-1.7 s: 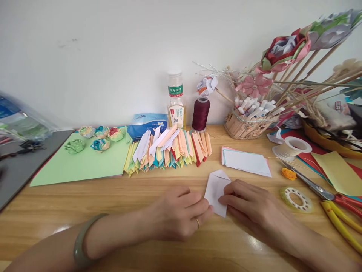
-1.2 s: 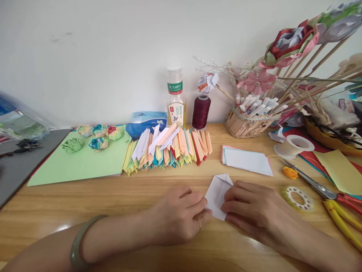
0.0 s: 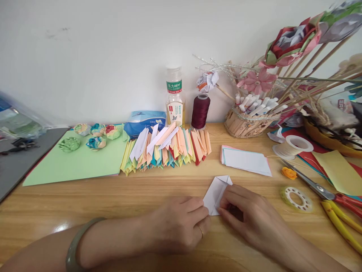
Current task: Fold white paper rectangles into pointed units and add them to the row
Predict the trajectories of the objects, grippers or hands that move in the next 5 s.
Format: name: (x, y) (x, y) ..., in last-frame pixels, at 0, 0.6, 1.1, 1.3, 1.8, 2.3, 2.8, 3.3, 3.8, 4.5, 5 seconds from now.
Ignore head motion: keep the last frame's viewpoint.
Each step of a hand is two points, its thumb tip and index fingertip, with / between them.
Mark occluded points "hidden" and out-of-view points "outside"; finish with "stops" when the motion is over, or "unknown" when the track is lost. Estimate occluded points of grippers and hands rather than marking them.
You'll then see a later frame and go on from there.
white paper folded into a pointed unit: (216, 193) (215, 193) (218, 205) (213, 197) (226, 218) (226, 221) stops
left hand: (206, 223)/(207, 221) (210, 223)/(210, 219) (205, 214)/(209, 206) (203, 211)/(208, 202) (203, 206)/(211, 199) (201, 207)/(211, 199) (201, 204)/(210, 198) (202, 204)/(211, 198) (201, 206)/(211, 200) (203, 207)/(212, 201) (202, 204)/(212, 199)
right hand: (222, 205)/(225, 214) (223, 204)/(224, 211) (240, 227)/(234, 240) (227, 225)/(210, 224) (222, 191)/(221, 192) (224, 196)/(217, 198) (223, 201)/(219, 201) (223, 200)/(218, 198) (230, 207)/(218, 203) (228, 207)/(219, 205) (236, 201)/(221, 205)

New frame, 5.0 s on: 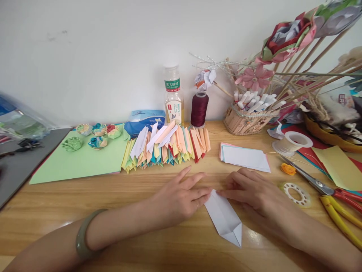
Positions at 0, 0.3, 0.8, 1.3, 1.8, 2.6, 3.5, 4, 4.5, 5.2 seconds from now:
white paper folded into a pointed unit: (223, 218) (218, 208) (210, 190) (209, 187) (210, 186) (209, 185) (209, 187) (209, 186) (206, 196) (207, 193)
left hand: (201, 200)/(211, 195) (195, 199)/(202, 195) (202, 201)/(196, 198) (205, 198)/(200, 199) (197, 192)/(200, 192) (201, 189)/(205, 195) (197, 203)/(197, 206) (192, 199)/(193, 198) (203, 196)/(206, 186) (195, 190)/(198, 187)
right hand: (234, 196)/(220, 200) (248, 186)/(241, 194) (228, 194)/(221, 193) (226, 187)/(225, 195) (225, 185)/(227, 194) (223, 185)/(227, 191) (228, 184)/(222, 189) (242, 196)/(224, 202) (232, 202)/(207, 200) (220, 195)/(215, 183)

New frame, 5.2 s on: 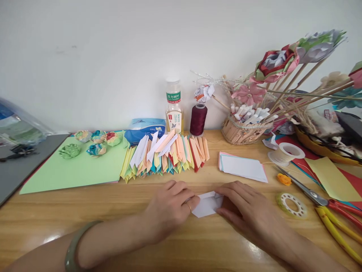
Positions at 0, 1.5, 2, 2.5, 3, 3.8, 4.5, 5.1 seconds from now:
left hand: (195, 201)/(198, 198) (191, 204)/(191, 207) (189, 198)/(191, 203) (192, 198)/(189, 203) (189, 198)/(199, 195) (199, 208)/(194, 215) (195, 199)/(192, 202) (190, 199)/(189, 198)
right hand: (220, 206)/(215, 194) (221, 203)/(218, 207) (218, 199)/(218, 207) (216, 195)/(218, 204) (219, 201)/(206, 196) (223, 206)/(215, 206) (211, 194)/(212, 199) (219, 188)/(217, 196)

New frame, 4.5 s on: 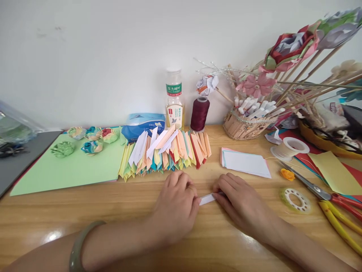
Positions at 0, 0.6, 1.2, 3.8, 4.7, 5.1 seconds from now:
white paper folded into a pointed unit: (207, 199) (209, 198) (209, 199) (148, 143) hidden hidden
left hand: (198, 196)/(195, 200) (193, 196)/(192, 195) (203, 201)/(199, 197) (147, 156)/(148, 136) (147, 178)/(135, 146) (144, 165)/(143, 144)
right hand: (215, 191)/(216, 196) (222, 185)/(221, 193) (213, 198)/(214, 204) (251, 204)/(232, 195) (220, 162)/(213, 150) (168, 136)/(168, 128)

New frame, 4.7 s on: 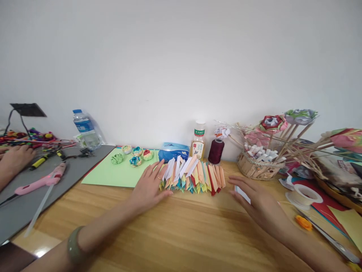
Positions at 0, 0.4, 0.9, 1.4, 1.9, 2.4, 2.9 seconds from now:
peach folded paper unit: hidden hidden hidden hidden hidden (181, 155) (188, 160)
left hand: (173, 191)/(168, 165) (171, 181)/(171, 166) (174, 189)/(172, 163) (183, 194)/(188, 172) (185, 188)/(184, 171) (183, 185)/(183, 172) (178, 184)/(179, 163)
right hand: (230, 190)/(226, 181) (190, 163)/(191, 157) (196, 154)/(197, 148) (188, 161)/(187, 155) (181, 163)/(180, 157) (178, 152)/(178, 147) (191, 155)/(190, 152)

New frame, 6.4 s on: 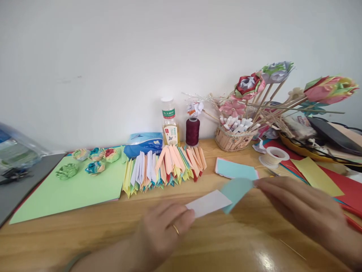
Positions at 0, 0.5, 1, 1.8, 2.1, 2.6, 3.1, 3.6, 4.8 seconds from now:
white paper rectangle: (208, 204) (203, 214) (204, 214) (205, 216) (205, 216) (206, 215) (200, 204) (199, 203) (202, 205)
light blue paper rectangle: (238, 190) (231, 175) stops
left hand: (189, 217)/(196, 215) (193, 224)/(195, 229) (183, 216)/(187, 211) (181, 212)/(183, 220) (181, 211)/(183, 220) (192, 211)/(185, 219) (194, 213)/(189, 208) (183, 216)/(198, 207) (168, 216)/(184, 211)
right hand: (269, 197)/(251, 187) (225, 224)/(216, 216) (220, 206)/(220, 207) (220, 205)/(224, 207) (221, 205)/(224, 207) (220, 204)/(221, 208) (217, 203)/(206, 198) (224, 213)/(204, 201) (223, 208)/(215, 196)

